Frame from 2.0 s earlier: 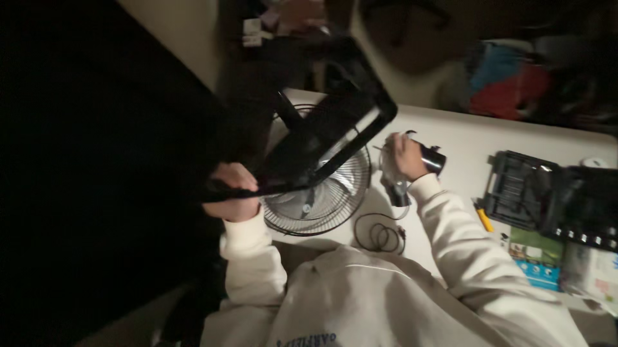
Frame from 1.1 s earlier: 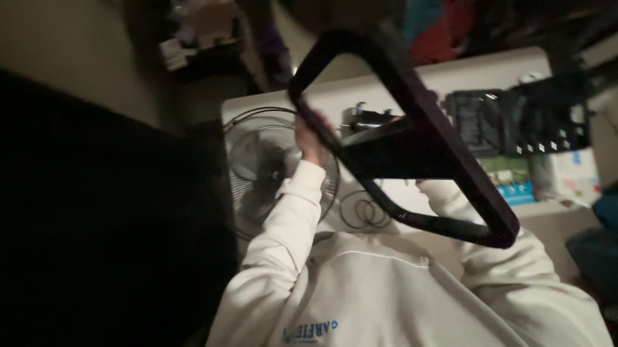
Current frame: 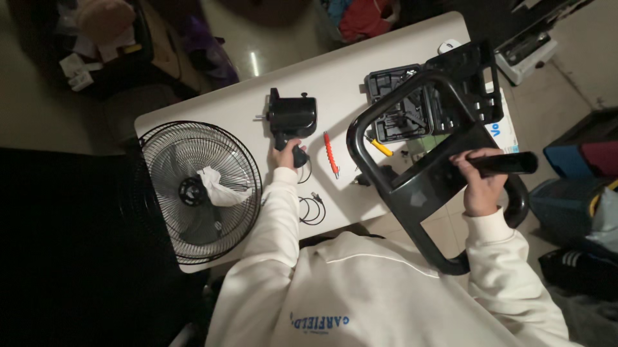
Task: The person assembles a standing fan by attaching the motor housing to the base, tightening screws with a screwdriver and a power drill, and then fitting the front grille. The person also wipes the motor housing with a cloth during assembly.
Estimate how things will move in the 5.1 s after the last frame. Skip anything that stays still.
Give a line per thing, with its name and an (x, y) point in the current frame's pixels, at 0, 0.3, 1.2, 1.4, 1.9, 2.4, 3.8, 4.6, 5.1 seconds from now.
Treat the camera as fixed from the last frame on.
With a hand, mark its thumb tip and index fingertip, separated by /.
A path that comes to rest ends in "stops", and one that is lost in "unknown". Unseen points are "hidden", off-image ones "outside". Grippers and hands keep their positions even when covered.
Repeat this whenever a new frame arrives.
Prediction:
black fan base stand: (444, 173) (441, 167) (335, 176) (336, 170) (335, 166) (342, 150) (318, 194) stops
black fan motor housing: (292, 118) (281, 115) (227, 185) (243, 178) (268, 167) (264, 173) (375, 145) (401, 114) (436, 105)
black power cord: (311, 208) (311, 208) (300, 212) (306, 214) (309, 215) (311, 215) hidden (345, 167) (347, 199)
left hand: (298, 142)/(290, 136) (282, 148)/(285, 143) (229, 206)/(246, 193) (240, 199)/(256, 186) (257, 193)/(269, 179) (252, 214)/(259, 196) (357, 189)/(335, 162) (336, 165)/(333, 155) (342, 210)/(333, 222)
right hand: (460, 162)/(475, 155) (432, 164)/(444, 158) (351, 154)/(358, 147) (360, 149)/(366, 145) (353, 152)/(359, 148) (339, 144)/(348, 139) (385, 187)/(371, 154) (439, 129)/(419, 113) (475, 127)/(442, 98)

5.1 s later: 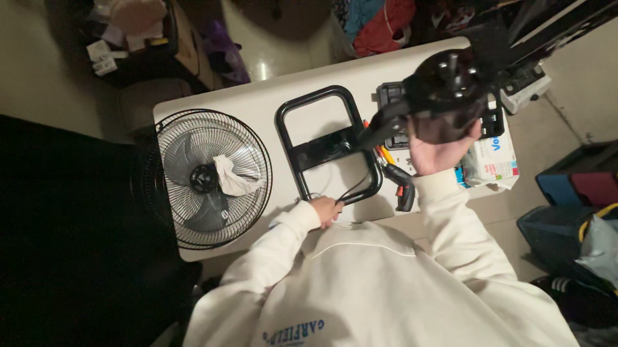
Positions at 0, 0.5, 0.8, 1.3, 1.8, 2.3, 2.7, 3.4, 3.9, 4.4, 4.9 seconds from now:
black fan base stand: (326, 147) (326, 147) (326, 147) (326, 147) (327, 150) (320, 133) (317, 129) (313, 134) (319, 136) (329, 145) (325, 138)
black fan motor housing: (444, 96) (487, 100) (525, 107) (440, 97) (387, 103) (382, 110) (374, 123) (367, 125) (369, 121) (353, 126) (367, 121)
black power cord: (350, 193) (352, 146) (384, 77) (336, 112) (331, 107) stops
left hand: (344, 204)/(333, 216) (353, 123)/(359, 140) (383, 82)/(385, 97) (328, 120)/(320, 109) (326, 133)/(327, 129) (344, 149)/(336, 129) (341, 150)/(335, 130) (344, 151)/(334, 130) (344, 149)/(335, 139) (337, 150)/(335, 145) (345, 149)/(335, 126)
right hand: (479, 121)/(449, 93) (503, 129)/(485, 104) (525, 139)/(492, 98) (471, 126)/(445, 99) (421, 120)/(392, 93) (413, 125)/(385, 101) (408, 139)/(386, 104) (401, 137)/(376, 117) (401, 123)/(386, 94) (370, 137)/(377, 91) (402, 124)/(389, 113)

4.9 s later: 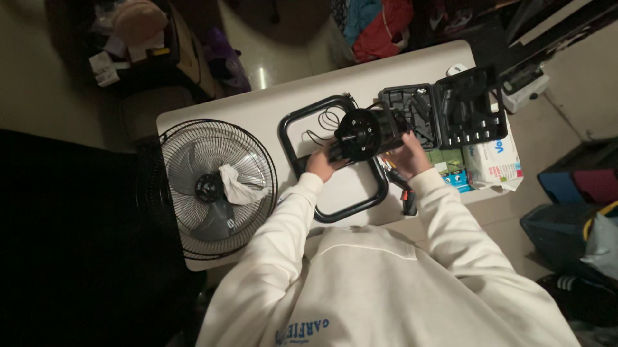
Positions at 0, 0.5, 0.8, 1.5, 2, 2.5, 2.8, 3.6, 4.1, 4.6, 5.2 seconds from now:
black fan base stand: (333, 161) (336, 162) (337, 164) (337, 166) (333, 165) (333, 163) (332, 162) (334, 163) (336, 160) (349, 156) (358, 155)
black fan motor housing: (369, 133) (371, 133) (371, 136) (367, 138) (351, 143) (346, 141) (347, 136) (360, 132) (367, 129) (368, 127) (360, 130)
left hand: (348, 160)/(337, 137) (337, 148)/(346, 135) (341, 135)/(345, 121) (343, 141)/(345, 143) (347, 143)/(348, 143) (348, 141)/(348, 140) (348, 140)/(348, 139) (338, 140)/(336, 130) (328, 130)/(330, 122) (351, 155)/(348, 138) (350, 146)/(346, 139)
right hand: (404, 135)/(391, 125) (415, 131)/(392, 126) (405, 128)/(390, 125) (382, 134)/(388, 111) (357, 145)/(375, 108) (354, 139)/(369, 103) (355, 132)/(367, 100) (373, 125)/(376, 115) (402, 118)/(388, 115) (444, 162)/(441, 161) (421, 171)/(426, 166)

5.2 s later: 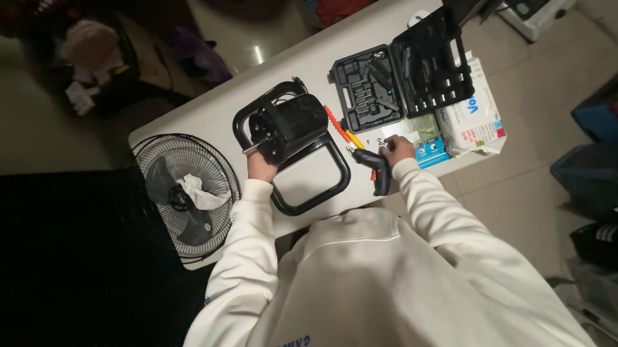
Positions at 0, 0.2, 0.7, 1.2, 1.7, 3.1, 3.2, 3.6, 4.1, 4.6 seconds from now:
black fan base stand: (293, 154) (294, 155) (290, 157) (289, 159) (289, 157) (288, 162) (287, 161) (282, 166) (269, 164) (268, 176)
black fan motor housing: (288, 128) (288, 129) (288, 129) (290, 132) (290, 132) (294, 135) (296, 132) (298, 127) (294, 127) (307, 103)
small metal screw: hidden hidden hidden hidden hidden (387, 140) (373, 144) (363, 164) (350, 190) (339, 156)
left hand: (280, 147)/(275, 140) (280, 148)/(276, 140) (280, 149)/(276, 141) (279, 150)/(274, 142) (282, 152)/(273, 140) (282, 168)/(275, 153) (284, 164)/(275, 149) (293, 157)/(282, 141) (284, 146)/(273, 132) (284, 148)/(283, 139)
right hand: (381, 150)/(387, 143) (379, 149)/(384, 141) (383, 148)/(390, 141) (384, 152)/(382, 146) (374, 179)/(377, 159) (392, 140)/(392, 137) (377, 146)/(376, 142) (326, 170)/(324, 168) (349, 178)/(348, 175) (340, 157)/(339, 155)

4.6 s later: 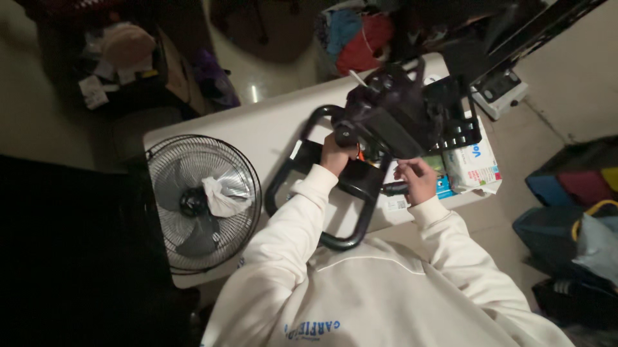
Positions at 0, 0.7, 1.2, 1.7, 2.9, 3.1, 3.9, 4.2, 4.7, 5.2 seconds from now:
black fan base stand: (333, 175) (386, 213) (381, 230) (383, 237) (388, 242) (387, 241) (367, 240) (371, 232) (379, 229) (387, 234)
black fan motor housing: (388, 114) (315, 80) (313, 103) (327, 110) (339, 113) (340, 112) (334, 108) (313, 119) (292, 128) (311, 113)
yellow screwdriver: (381, 166) (381, 166) (381, 166) (381, 166) (381, 166) (381, 166) (381, 166) (381, 166) (384, 155) (464, 115)
small metal screw: (402, 166) (370, 160) (355, 179) (356, 158) (361, 177) (360, 174) hidden hidden hidden hidden
left hand: (356, 151)/(356, 143) (338, 162)/(344, 147) (337, 185)/(344, 168) (344, 190)/(355, 175) (348, 194)/(359, 183) (347, 193)/(353, 187) (338, 186)/(351, 174) (333, 190)/(342, 175) (326, 196)/(338, 177) (340, 191)/(357, 168)
right hand: (402, 167)/(402, 165) (384, 164)/(378, 156) (360, 187)/(363, 176) (365, 161)/(367, 155) (371, 192)/(371, 182) (368, 193)/(373, 182) (373, 159)/(385, 163) (410, 139)/(413, 139) (386, 156)/(391, 150) (457, 124)/(464, 113)

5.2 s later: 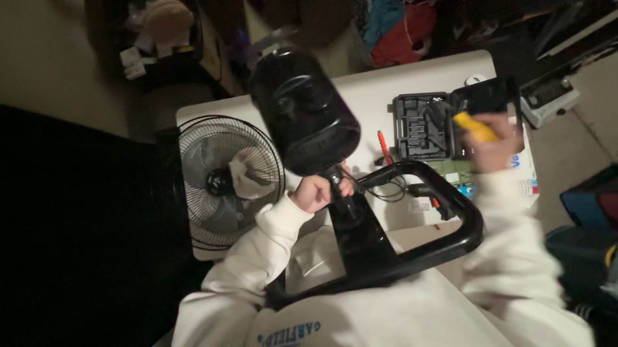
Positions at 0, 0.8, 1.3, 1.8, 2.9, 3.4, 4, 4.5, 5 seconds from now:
black fan base stand: (367, 243) (351, 257) stops
black fan motor housing: (304, 111) (309, 114) (315, 112) (315, 111) (315, 110) (313, 114) (318, 115) (320, 109) (328, 111)
yellow screwdriver: (473, 126) (358, 207) (356, 205) (340, 221) (332, 210) (338, 213) (333, 221) (333, 218) (339, 219)
left hand: (326, 193)/(346, 172) (312, 168)/(327, 158) (322, 176)/(329, 164) (327, 182)/(336, 178) (316, 169)/(328, 165) (324, 166)/(340, 174) (319, 169)/(338, 174) (319, 169)/(332, 168) (328, 174)/(340, 173)
right hand: (462, 136)/(471, 125) (362, 210)/(363, 204) (360, 213)/(362, 207) (357, 233)/(352, 232) (350, 222)/(346, 209) (350, 224)/(346, 208) (342, 235)/(347, 222) (345, 229)/(344, 215) (348, 230)/(351, 215)

